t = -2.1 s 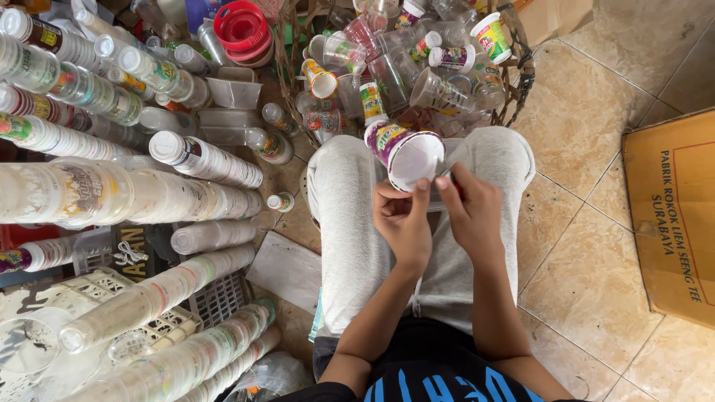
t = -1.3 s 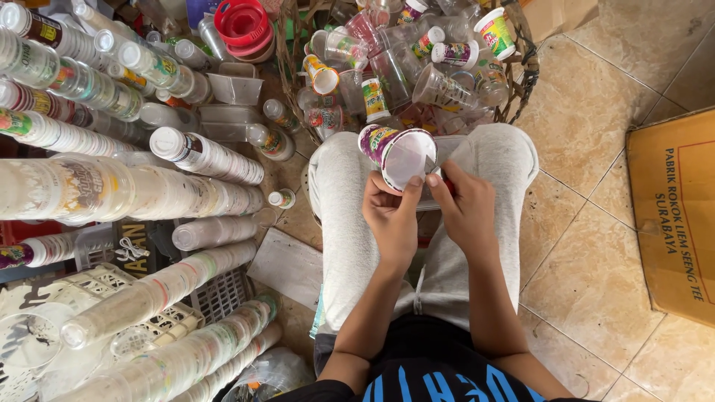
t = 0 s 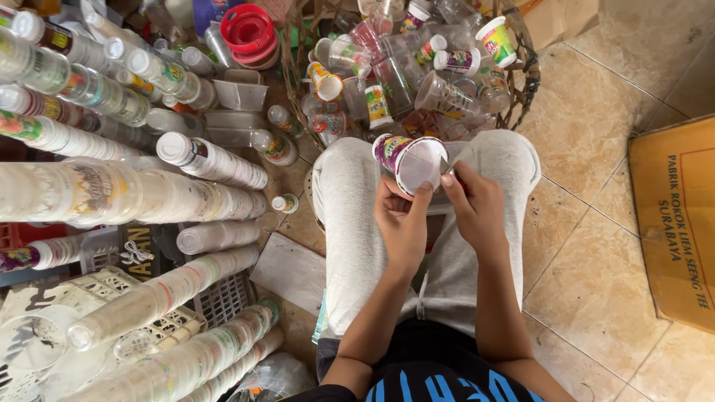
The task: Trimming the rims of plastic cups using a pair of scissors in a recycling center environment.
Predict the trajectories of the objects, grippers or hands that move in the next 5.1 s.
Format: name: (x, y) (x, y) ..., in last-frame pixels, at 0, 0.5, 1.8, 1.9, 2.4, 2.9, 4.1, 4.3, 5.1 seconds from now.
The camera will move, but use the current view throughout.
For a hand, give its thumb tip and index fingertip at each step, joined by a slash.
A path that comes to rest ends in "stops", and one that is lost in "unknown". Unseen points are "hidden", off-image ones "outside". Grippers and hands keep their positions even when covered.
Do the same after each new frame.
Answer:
purple printed plastic cup: (410, 160) (409, 157) (407, 155) (405, 153) (403, 151) (418, 137) (413, 146) (420, 150) (410, 143)
red-handled cutter knife: (450, 176) (449, 176) (446, 171) (445, 171) (461, 180) (465, 188) (455, 197) (454, 198) (453, 190)
left hand: (428, 182)/(412, 199) (427, 181)/(412, 197) (426, 176)/(409, 193) (425, 176)/(410, 191) (410, 172)/(393, 184) (432, 168)/(417, 174) (423, 169)/(410, 184) (428, 171)/(414, 187) (418, 164)/(412, 182)
right hand: (445, 173)/(454, 195) (443, 171)/(454, 196) (439, 170)/(450, 190) (438, 168)/(449, 188) (431, 174)/(438, 172) (444, 168)/(437, 176) (440, 194)/(442, 195) (437, 191)/(448, 201) (434, 185)/(444, 165)

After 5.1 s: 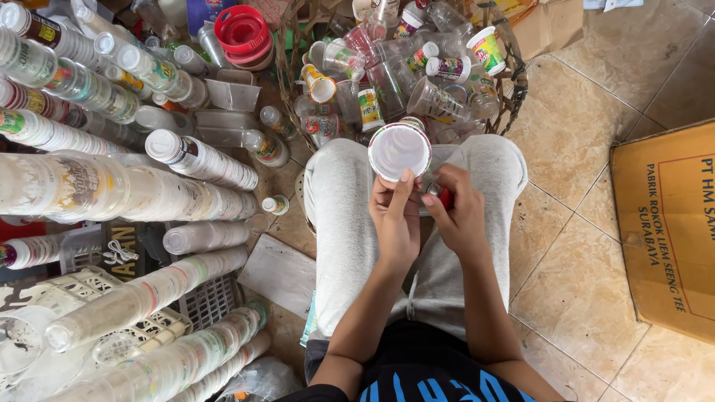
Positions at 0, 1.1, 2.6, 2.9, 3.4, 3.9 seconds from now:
purple printed plastic cup: (401, 150) (421, 154) (415, 151) (395, 150) (381, 139) (398, 136)
red-handled cutter knife: (442, 197) (449, 204) (445, 197) (430, 189) (425, 200) (447, 190)
left hand: (409, 170)/(403, 188) (432, 181)/(424, 193) (420, 177)/(418, 184) (408, 164)/(400, 181) (397, 158)/(390, 179) (413, 164)/(402, 186)
right hand: (424, 191)/(434, 172) (427, 198)/(438, 191) (421, 188)/(433, 183) (410, 179)/(420, 181) (425, 186)/(414, 166) (424, 171)/(421, 165)

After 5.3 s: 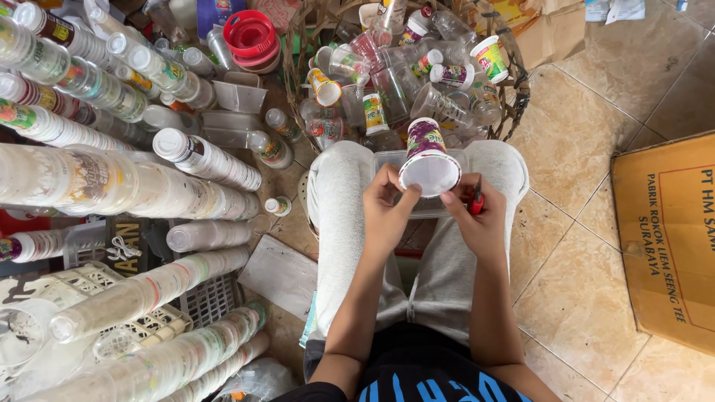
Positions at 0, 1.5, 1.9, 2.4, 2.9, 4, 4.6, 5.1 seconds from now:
purple printed plastic cup: (428, 157) (422, 151) (414, 158) (415, 160) (407, 161) (403, 158) (417, 162) (415, 170)
red-handled cutter knife: (476, 204) (450, 200) (447, 196) (450, 197) (441, 192) (439, 185) (449, 174) (452, 167)
left hand: (419, 183)/(403, 194) (422, 179)/(431, 212) (419, 179)/(430, 215) (419, 180)/(428, 220) (412, 180)/(423, 216) (410, 177)/(414, 215) (419, 181)/(420, 218) (418, 188)/(418, 221)
right hand: (447, 190)/(450, 189) (432, 187)/(448, 209) (426, 183)/(446, 203) (429, 188)/(443, 206) (426, 185)/(436, 212) (428, 175)/(440, 209) (442, 167)/(445, 197) (445, 156)/(440, 184)

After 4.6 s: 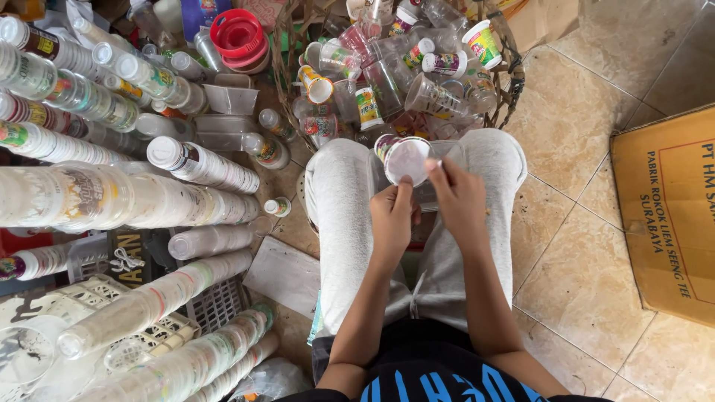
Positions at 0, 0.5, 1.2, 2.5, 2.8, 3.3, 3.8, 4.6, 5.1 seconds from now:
purple printed plastic cup: (402, 159) (401, 166) (411, 148) (368, 108) (381, 136) (390, 163) (392, 171) (387, 176) (384, 174)
red-handled cutter knife: (437, 169) (439, 161) (466, 173) (443, 170) (460, 177) (434, 200) (430, 201) (430, 198) (417, 201)
left hand: (406, 178)/(409, 216) (406, 185)/(408, 218) (407, 188)/(401, 155) (356, 108)/(374, 98) (375, 135)/(399, 120) (407, 157)/(415, 144) (417, 161)/(423, 152) (415, 167)/(416, 159) (403, 167)/(407, 155)
right hand: (429, 161)/(435, 191) (431, 150)/(429, 178) (432, 171)/(459, 175) (462, 143)/(430, 131) (448, 173)/(464, 154) (432, 203)/(426, 170) (424, 203)/(424, 175) (419, 206)/(417, 178) (415, 202)/(412, 176)

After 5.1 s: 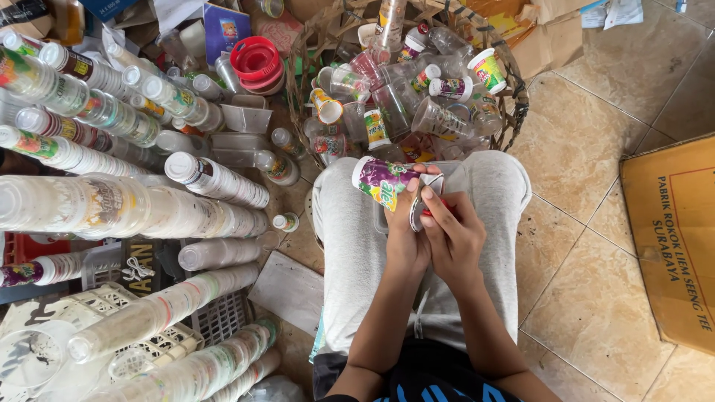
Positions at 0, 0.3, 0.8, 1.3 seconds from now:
purple printed plastic cup: (395, 186) (390, 188) (380, 185) (362, 179)
left hand: (414, 180)/(418, 169) (417, 181)/(421, 166) (404, 180)/(411, 165) (351, 173)/(369, 162)
right hand: (425, 214)/(422, 188) (433, 212)/(434, 181) (422, 210)/(423, 180) (430, 193)/(427, 161)

